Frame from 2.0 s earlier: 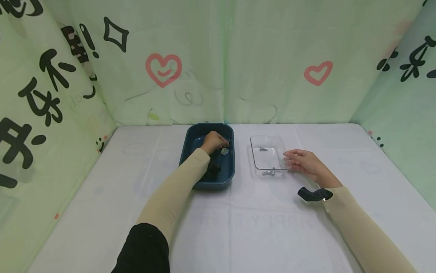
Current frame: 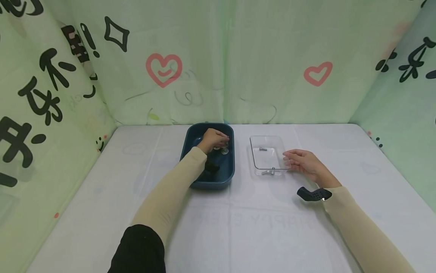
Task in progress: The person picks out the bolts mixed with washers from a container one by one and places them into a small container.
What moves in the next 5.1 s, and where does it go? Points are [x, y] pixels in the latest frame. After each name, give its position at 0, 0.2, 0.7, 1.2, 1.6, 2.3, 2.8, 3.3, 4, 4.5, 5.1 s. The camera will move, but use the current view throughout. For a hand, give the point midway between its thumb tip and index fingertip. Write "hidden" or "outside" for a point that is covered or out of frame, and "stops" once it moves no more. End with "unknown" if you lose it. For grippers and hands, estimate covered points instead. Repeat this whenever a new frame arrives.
silver bolt: [227, 142] [227, 141] [228, 140] [230, 138] [235, 138] [244, 138] [252, 142] [260, 146] [261, 150] [259, 151] [270, 166]
left hand: [233, 139] [233, 138] [234, 136] [236, 134] [241, 135] [250, 136] [259, 138] [266, 142] [267, 147] stops

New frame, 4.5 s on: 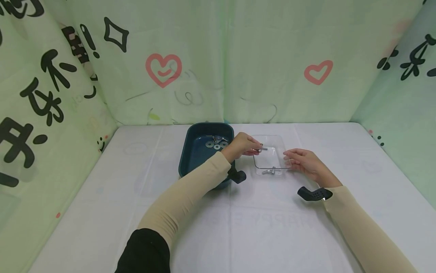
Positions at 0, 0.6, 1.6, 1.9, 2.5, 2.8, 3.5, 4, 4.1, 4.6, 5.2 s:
silver bolt: [260, 150] [270, 165] hidden hidden hidden hidden hidden hidden hidden hidden hidden
left hand: [266, 147] [266, 147] [260, 140] [254, 137] [241, 131] [236, 129] [229, 133] [227, 136] stops

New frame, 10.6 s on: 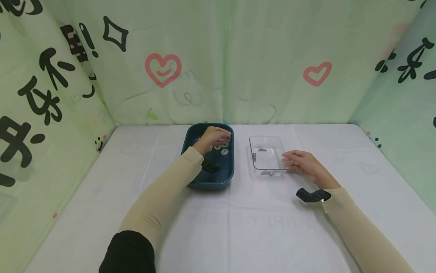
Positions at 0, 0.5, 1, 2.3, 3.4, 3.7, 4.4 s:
silver bolt: hidden hidden hidden [259, 151] [261, 149] [260, 149] [266, 165]
left hand: [236, 134] [244, 134] [250, 136] [267, 146] [265, 150] stops

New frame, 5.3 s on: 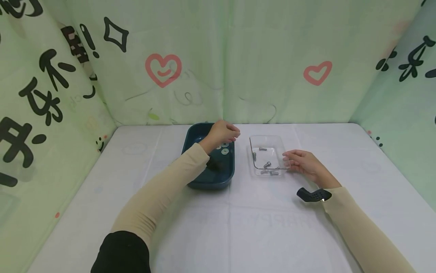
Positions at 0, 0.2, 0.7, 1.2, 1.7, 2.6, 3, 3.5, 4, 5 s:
left hand: [244, 134] [239, 130] [226, 131] [221, 135] [219, 137] [220, 139] [224, 139] [226, 139] [227, 137] [231, 139]

